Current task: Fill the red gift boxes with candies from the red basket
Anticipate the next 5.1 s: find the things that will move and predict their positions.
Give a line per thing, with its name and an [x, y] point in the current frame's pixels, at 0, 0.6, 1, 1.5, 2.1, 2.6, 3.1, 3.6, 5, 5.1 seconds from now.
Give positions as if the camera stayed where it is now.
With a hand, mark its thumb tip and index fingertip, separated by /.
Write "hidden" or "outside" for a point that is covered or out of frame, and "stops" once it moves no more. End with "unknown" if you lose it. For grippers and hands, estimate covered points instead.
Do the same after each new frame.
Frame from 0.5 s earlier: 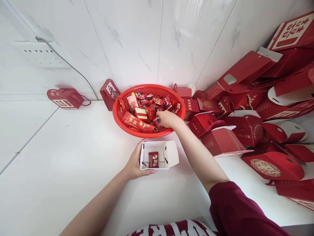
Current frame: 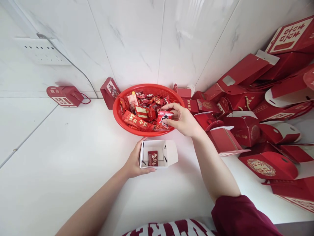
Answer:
small red gift box with cord handles: [155, 154] [158, 159] [157, 158] [156, 155] [154, 157] [156, 159] [157, 162] [165, 167] [58, 121] [57, 116]
bright red snack packet with black lettering: [164, 118] [164, 146] [155, 153] [155, 153] [155, 153] [155, 153] [155, 153] hidden hidden hidden
small red candy with gold print: hidden hidden hidden [158, 122] [160, 118] [152, 164] [152, 164] hidden hidden hidden
left hand: [154, 171]/[147, 138] [156, 177]/[148, 140] [155, 176]/[148, 139] [155, 173]/[147, 138] [155, 173]/[148, 139] [156, 174]/[149, 138] [144, 178]/[140, 149] [150, 164]/[151, 156] [64, 118]/[54, 113] [64, 114]/[53, 110]
right hand: [164, 121]/[163, 110] [163, 142]/[159, 138] [174, 119]/[168, 120] [162, 127]/[155, 124] [162, 120]/[156, 117] [165, 136]/[157, 133] [178, 184]/[176, 147] [168, 160]/[172, 144] [170, 168]/[165, 159] [170, 167]/[165, 158]

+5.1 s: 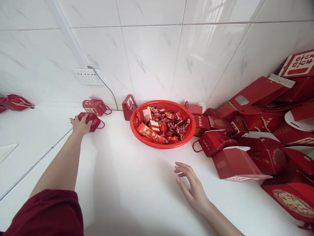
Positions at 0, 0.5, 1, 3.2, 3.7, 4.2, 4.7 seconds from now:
small red gift box with cord handles: [89, 122] [91, 116] hidden [91, 116] stops
red gift box with rounded flaps and cream label: hidden hidden hidden hidden [182, 178] [176, 174] [174, 173]
left hand: [94, 120]/[87, 116] [95, 114]/[88, 113] unknown
right hand: [179, 179]/[175, 169] [178, 171]/[174, 164] [177, 170]/[173, 164] unknown

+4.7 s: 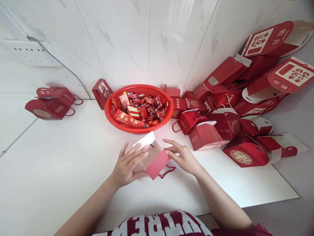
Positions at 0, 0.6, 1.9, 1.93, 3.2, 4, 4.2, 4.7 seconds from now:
red gift box with rounded flaps and cream label: [153, 157] [152, 167] [149, 157] [148, 157] [148, 155] [144, 154] stops
long red snack packet with gold characters: [128, 119] [128, 119] [128, 119] [128, 119] [128, 119] [126, 121] [129, 110] [156, 99]
left hand: [148, 173]/[148, 154] [146, 189]/[150, 152] [147, 174]/[139, 138] [147, 175]/[139, 138] [148, 174]/[139, 139] [143, 171]/[137, 137] stops
right hand: [168, 151]/[163, 140] [169, 169]/[157, 152] [157, 171]/[161, 138] [157, 170]/[160, 140] [148, 174]/[156, 137] [134, 125]/[134, 121] [138, 117]/[138, 115] [149, 111]/[146, 110]

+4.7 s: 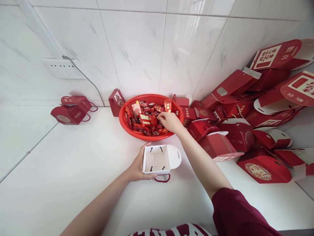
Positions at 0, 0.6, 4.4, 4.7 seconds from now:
dark red candy packet with white print: hidden [156, 128] [157, 157] [157, 157]
left hand: [155, 177]/[151, 143] [156, 177]/[152, 143] [158, 171]/[154, 143] [159, 168]/[155, 142]
right hand: [161, 118]/[158, 118] [157, 133]/[152, 130] unknown

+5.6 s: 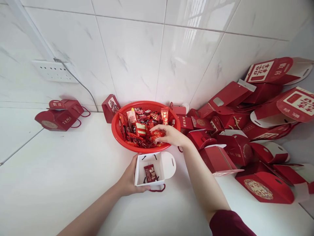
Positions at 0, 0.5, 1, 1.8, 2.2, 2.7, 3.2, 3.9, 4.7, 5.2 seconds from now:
red gift box with rounded flaps and cream label: [150, 169] [150, 169] [150, 169] [152, 172] [152, 170] [152, 170] [151, 170] [151, 170] [154, 177] [156, 177]
small orange-red candy packet: [156, 134] [157, 133] [157, 134] [157, 135] [145, 179] stops
white and red candy packet: hidden hidden hidden hidden hidden hidden hidden hidden [139, 127] [150, 134]
left hand: [150, 188]/[146, 154] [150, 188]/[147, 154] [150, 188]/[147, 155] [150, 193]/[145, 154] [151, 189]/[147, 154] [150, 190]/[147, 154] [151, 191]/[147, 154] [151, 191]/[146, 154] [151, 200]/[146, 156] [142, 194]/[137, 156]
right hand: [157, 139]/[151, 131] [160, 139]/[153, 126] [157, 133]/[153, 128] [159, 136]/[152, 133] [166, 131]/[160, 132] [143, 148]/[146, 146] [154, 132]/[153, 130] [152, 131]/[149, 132] [143, 132]/[139, 124] [181, 177]/[175, 159]

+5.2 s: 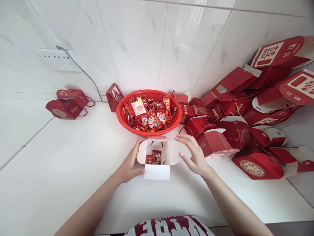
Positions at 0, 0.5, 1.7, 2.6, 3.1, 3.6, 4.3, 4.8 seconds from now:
red gift box with rounded flaps and cream label: [157, 156] [157, 162] [155, 166] [42, 123] [50, 118] [50, 120] stops
red gift box with white-edged flap: [216, 144] [216, 144] [216, 144] [216, 144] [216, 144] [216, 144] [174, 175] [157, 168]
left hand: [145, 168]/[140, 139] [148, 168]/[150, 155] [162, 180]/[164, 161] [55, 119]/[49, 115] [62, 116]/[49, 113] [72, 109]/[52, 96] [118, 136]/[125, 126] [156, 178]/[157, 178]
right hand: [179, 154]/[175, 139] [187, 149]/[171, 143] [164, 166]/[163, 154] [164, 161]/[162, 156] [164, 158]/[161, 154] [218, 146]/[221, 139] [178, 180]/[173, 181] [163, 176]/[164, 172]

